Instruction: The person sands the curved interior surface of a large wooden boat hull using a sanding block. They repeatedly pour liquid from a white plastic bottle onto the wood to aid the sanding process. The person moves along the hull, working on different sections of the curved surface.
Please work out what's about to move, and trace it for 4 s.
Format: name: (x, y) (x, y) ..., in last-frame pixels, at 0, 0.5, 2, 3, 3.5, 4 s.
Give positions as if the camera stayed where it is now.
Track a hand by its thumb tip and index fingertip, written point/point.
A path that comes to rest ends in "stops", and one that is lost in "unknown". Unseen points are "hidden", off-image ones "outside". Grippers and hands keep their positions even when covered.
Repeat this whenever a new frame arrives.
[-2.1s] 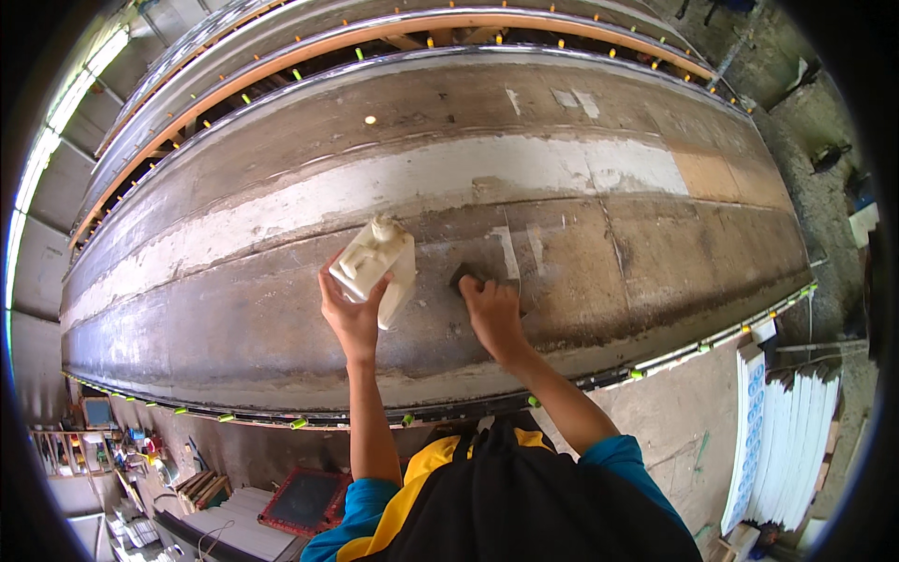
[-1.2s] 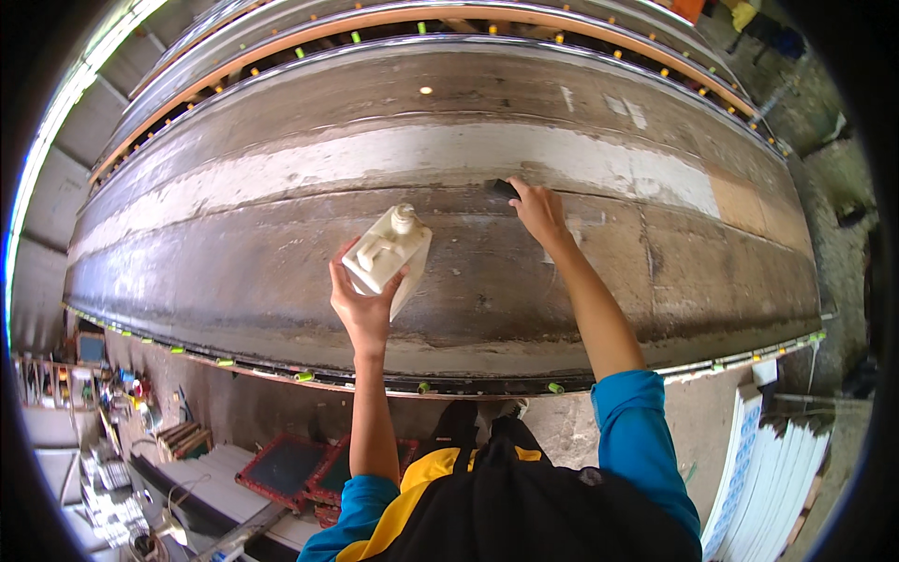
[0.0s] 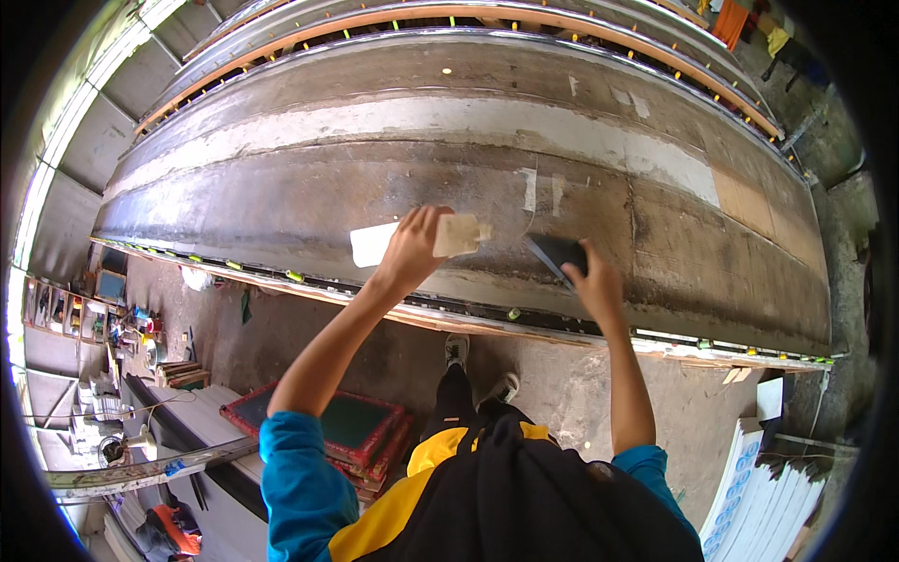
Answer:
white plastic bottle: (419, 239) (440, 230) (351, 193) (354, 208) (354, 210) (384, 209)
dark flat sanding block: (559, 257) (612, 286) (498, 220) (490, 266) (519, 258) (522, 234)
left hand: (448, 250)/(447, 212) (476, 253)/(488, 240) (356, 200)/(334, 170) (357, 217)/(335, 186) (358, 222)/(337, 187) (388, 220)/(365, 185)
right hand: (563, 271)/(578, 250) (618, 294)/(635, 279) (496, 237)/(499, 214) (494, 275)/(506, 236) (519, 274)/(534, 243) (526, 250)/(536, 229)

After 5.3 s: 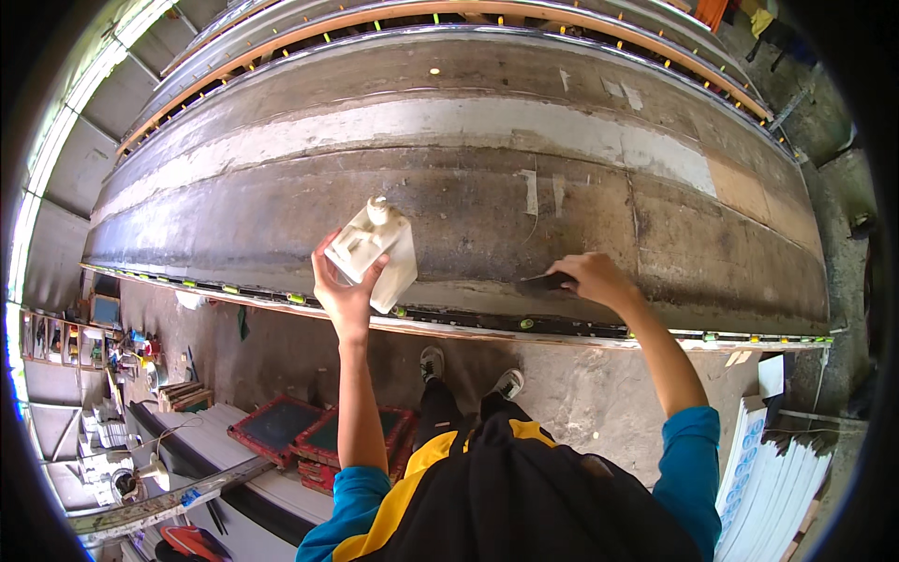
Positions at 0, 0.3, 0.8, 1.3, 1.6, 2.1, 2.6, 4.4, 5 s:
white plastic bottle: (377, 251) (385, 249) (408, 237) (437, 198) (437, 182) (491, 201) (536, 226) (427, 143) (418, 141)
dark flat sanding block: (546, 282) (572, 234) (582, 244) (576, 218) (527, 254) (618, 232) (682, 239) (574, 187) (562, 183)
left hand: (388, 254)/(341, 229) (396, 257)/(345, 234) (418, 246)/(368, 219) (442, 207)/(407, 173) (445, 194)/(417, 157) (527, 220)/(528, 180) (567, 258)/(586, 234) (434, 151)/(399, 128) (425, 147)/(395, 127)
right hand: (548, 289)/(536, 271) (568, 241)/(583, 211) (573, 239)/(590, 217) (566, 226)/(572, 207) (537, 264)/(532, 250) (618, 245)/(635, 232) (687, 245)/(696, 243) (574, 186)/(591, 162) (569, 178)/(592, 162)

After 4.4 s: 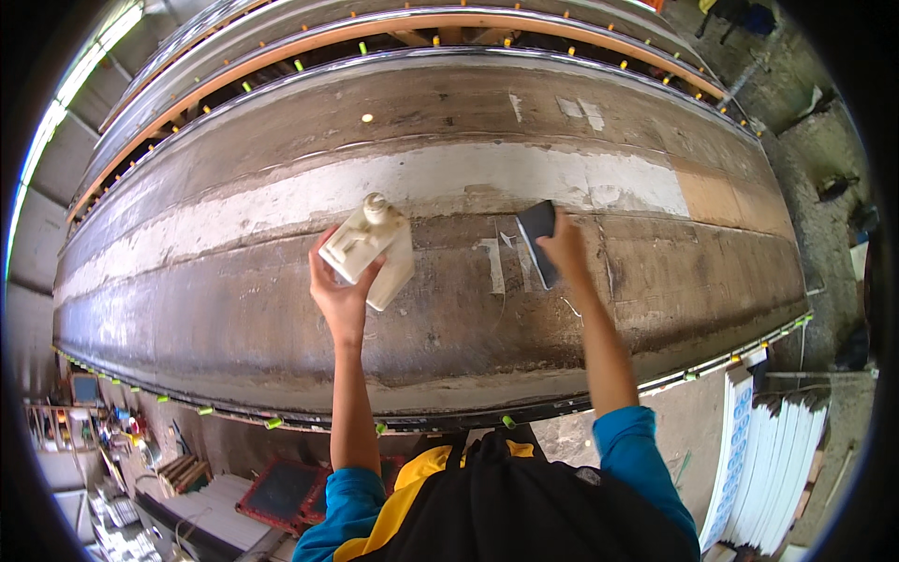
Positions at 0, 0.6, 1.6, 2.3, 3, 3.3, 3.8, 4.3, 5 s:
white plastic bottle: (372, 249) (362, 244) (396, 258) (429, 260) (446, 286) (426, 298) (466, 333) (515, 303) (488, 294)
dark flat sanding block: (541, 240) (527, 238) (530, 286) (579, 289) (566, 319) (520, 339) (632, 335) (662, 368) (581, 318)
left hand: (383, 260)/(337, 233) (370, 253)/(332, 227) (411, 266)/(369, 236) (436, 266)/(388, 235) (448, 282)/(411, 257) (438, 305)/(397, 275) (499, 340)/(516, 324) (541, 333)/(561, 326) (498, 304)/(475, 260)
right hand: (541, 239)/(557, 208) (535, 234)/(558, 209) (551, 291)/(550, 268) (582, 315)/(588, 305) (569, 341)/(580, 331) (530, 358)/(540, 345) (635, 340)/(648, 333) (660, 374)/(669, 367) (578, 336)/(599, 308)

